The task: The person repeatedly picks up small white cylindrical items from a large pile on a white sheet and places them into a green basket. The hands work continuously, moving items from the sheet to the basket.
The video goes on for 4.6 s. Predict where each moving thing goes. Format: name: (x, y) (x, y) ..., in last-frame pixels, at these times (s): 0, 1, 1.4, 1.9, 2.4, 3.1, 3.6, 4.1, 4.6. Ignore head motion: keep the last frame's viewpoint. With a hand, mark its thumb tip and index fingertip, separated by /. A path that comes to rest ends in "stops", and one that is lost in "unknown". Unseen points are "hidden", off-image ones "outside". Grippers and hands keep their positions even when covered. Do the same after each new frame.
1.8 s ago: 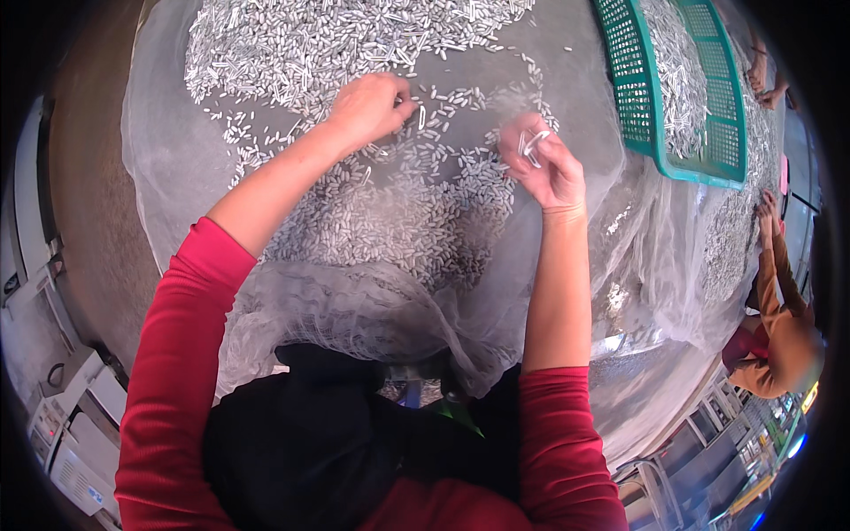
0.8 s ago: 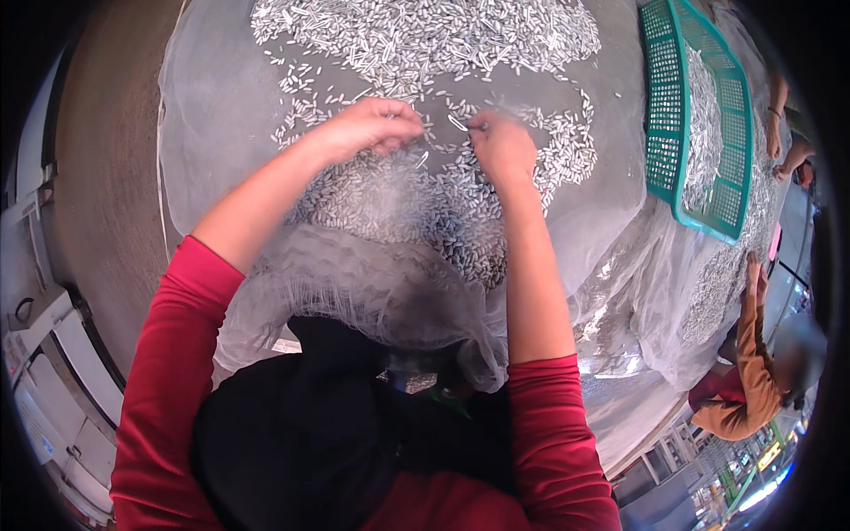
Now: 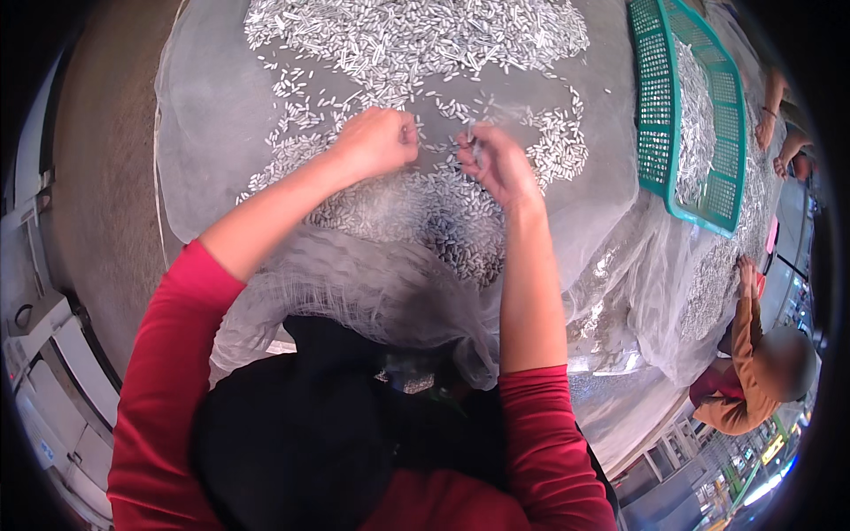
bunch of small white sticks: hidden hidden hidden hidden hidden hidden (392, 139) (376, 146) (419, 156)
left hand: (410, 150)/(405, 144) (374, 120)/(375, 96) (402, 170)/(406, 161) (426, 108)/(420, 100) (352, 116)/(362, 111) (325, 104)/(330, 105) (348, 94)/(355, 88) (347, 124)/(338, 120) (381, 141)/(375, 133)
right hand: (476, 128)/(466, 129) (714, 146)/(734, 145) (453, 113)/(455, 105) (475, 134)/(471, 137) (445, 156)/(446, 159) (360, 146)/(365, 141) (383, 151)/(382, 142) (373, 150)/(371, 149) (429, 142)/(421, 137)

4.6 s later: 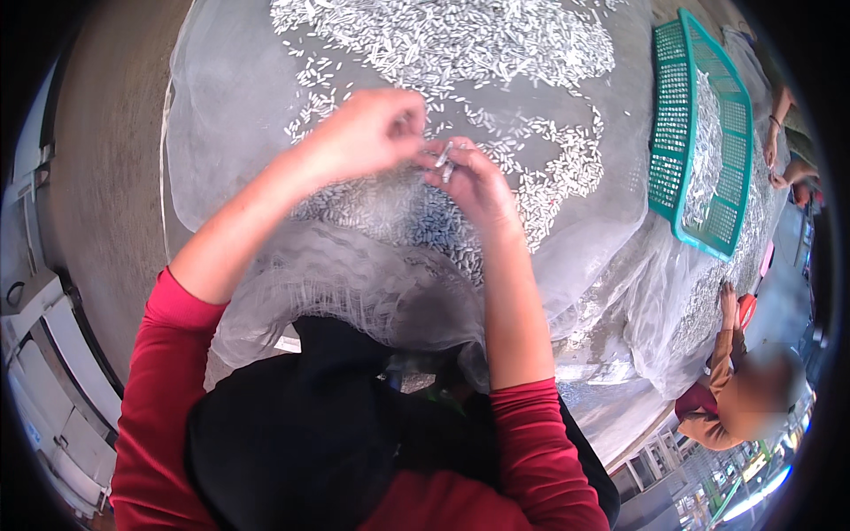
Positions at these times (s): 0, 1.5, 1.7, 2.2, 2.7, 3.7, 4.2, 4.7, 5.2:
bunch of small white sticks: hidden hidden hidden (441, 89) (400, 75) (449, 69) (400, 52) hidden hidden
left hand: (411, 144)/(405, 135) (364, 245)/(394, 253) (363, 99)/(389, 82) (441, 102)/(451, 79) (404, 77)/(420, 74) (456, 80)/(460, 79) (418, 35)/(426, 37) (418, 93)/(415, 87) (370, 95)/(367, 85)
right hand: (457, 149)/(448, 143) (472, 281)/(446, 271) (525, 152)/(513, 115) (493, 110)/(493, 80) (488, 126)/(483, 116) (489, 106)/(494, 106) (483, 92)/(479, 94) (494, 101)/(487, 99) (419, 113)/(416, 106)

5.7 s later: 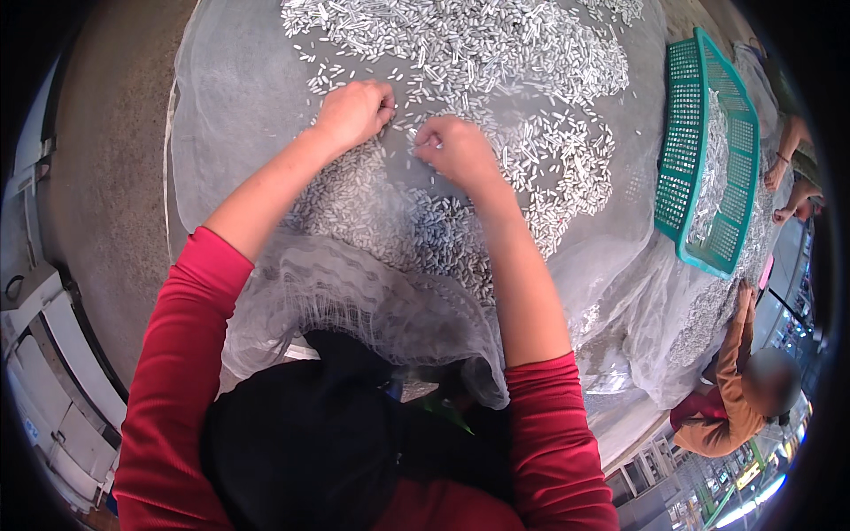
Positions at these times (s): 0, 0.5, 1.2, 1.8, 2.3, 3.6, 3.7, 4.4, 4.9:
bunch of small white sticks: hidden hidden hidden (377, 93) (381, 104) (467, 121) (469, 122) (469, 127) (465, 144)
left hand: (389, 111)/(386, 107) (384, 109)/(382, 101) (380, 107)/(378, 99) (380, 99)/(378, 87) (378, 95)/(382, 98) (487, 108)/(490, 117) (489, 109)/(492, 118) (496, 135)/(493, 135) (497, 141)/(498, 146)
right hand: (422, 149)/(426, 146) (432, 136)/(437, 138) (436, 149)/(430, 144) (435, 164)/(438, 160) (433, 161)/(438, 155) (544, 164)/(537, 163) (535, 156)/(534, 154) (543, 135)/(547, 131) (577, 162)/(580, 159)

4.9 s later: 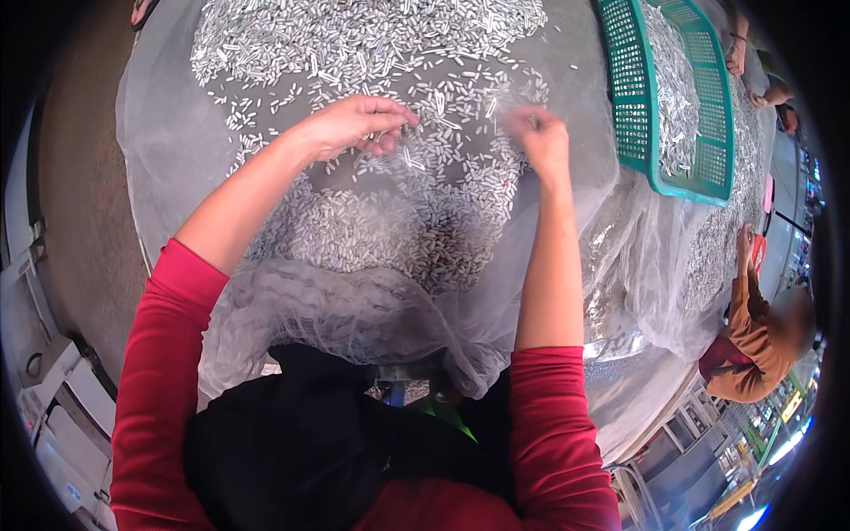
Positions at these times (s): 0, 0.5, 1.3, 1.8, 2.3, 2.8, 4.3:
bunch of small white sticks: (376, 134) (359, 131) (342, 135) (336, 137) (331, 137) (347, 123) hidden
bunch of small white sticks: (534, 125) (551, 129) (533, 111) (540, 121) hidden hidden (505, 102)
left hand: (405, 121)/(413, 125) (385, 113)/(392, 124) (366, 115)/(373, 124) (355, 119)/(367, 125) (352, 119)/(363, 126) (374, 92)/(383, 97) (434, 108)/(419, 97)
right hand: (511, 118)/(516, 114) (555, 101)/(543, 96) (515, 85)/(512, 79) (525, 94)/(511, 89) (515, 81)/(513, 71) (518, 77)/(523, 73) (493, 104)/(496, 104)

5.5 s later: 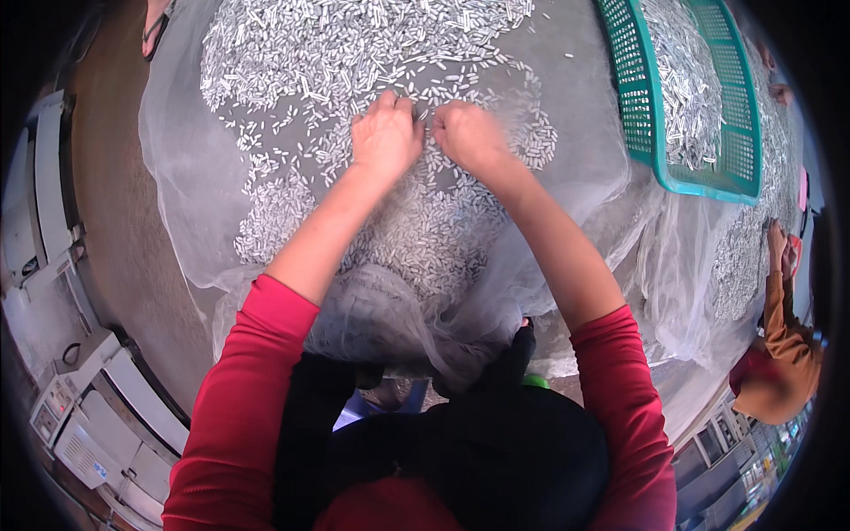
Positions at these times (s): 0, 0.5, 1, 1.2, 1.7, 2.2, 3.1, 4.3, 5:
bunch of small white sticks: (441, 125) (703, 107) hidden hidden hidden hidden hidden hidden hidden
bunch of small white sticks: hidden hidden hidden hidden hidden (441, 168) (422, 164) (459, 128) (431, 118)
left hand: (417, 123)/(408, 114) (418, 117)/(411, 110) (706, 69)/(703, 43) (615, 18)/outside (381, 167)/(382, 158) (365, 170)/(363, 160) (350, 179)/(347, 174) (383, 168)/(375, 134) (318, 154)/(319, 147)
right hand: (440, 129)/(442, 126) (691, 92)/(700, 77) (749, 180)/(756, 174) (647, 126)/(652, 111) (406, 173)/(405, 158) (441, 147)/(427, 153) (414, 175)/(405, 173) (432, 109)/(423, 111) (370, 108)/(380, 100)

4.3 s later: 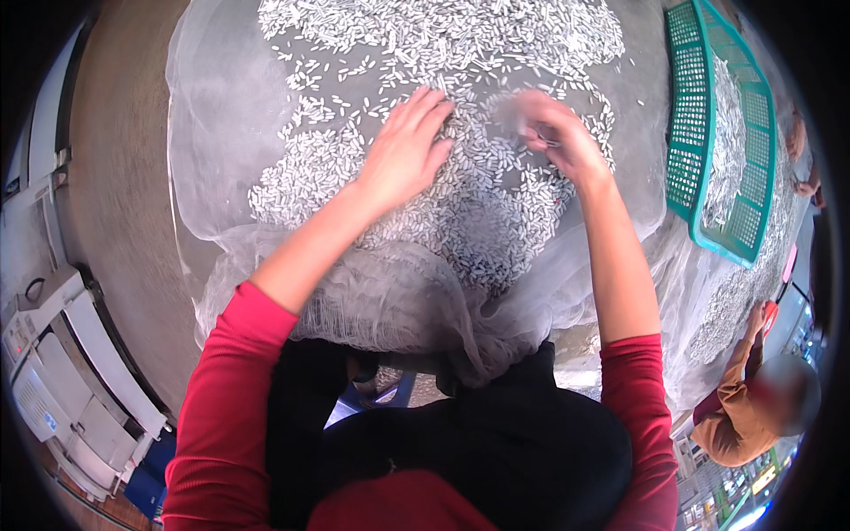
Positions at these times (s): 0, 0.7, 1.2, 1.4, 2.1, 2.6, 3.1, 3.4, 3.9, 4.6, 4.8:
bunch of small white sticks: (545, 137) (521, 118) (504, 106) (497, 101) (449, 111) (505, 186) (764, 190) hidden hidden hidden hidden
left hand: (453, 150)/(453, 114) (383, 115)/(385, 109) (378, 127)/(381, 117) (379, 132)/(378, 123) (375, 127)/(372, 118) (496, 178)/(512, 160) (397, 240)/(412, 223) (386, 239)/(397, 224) (363, 151)/(371, 139) (411, 185)/(435, 171) (413, 276)/(446, 266)
right hand: (525, 110)/(513, 109) (444, 86)/(456, 82) (466, 83)/(473, 83) (484, 88)/(479, 90) (444, 118)/(455, 115) (502, 140)/(486, 136) (760, 173)/(761, 172) (728, 158)/(746, 142) (566, 108)/(562, 83) (471, 198)/(444, 181) (504, 281)/(477, 275)

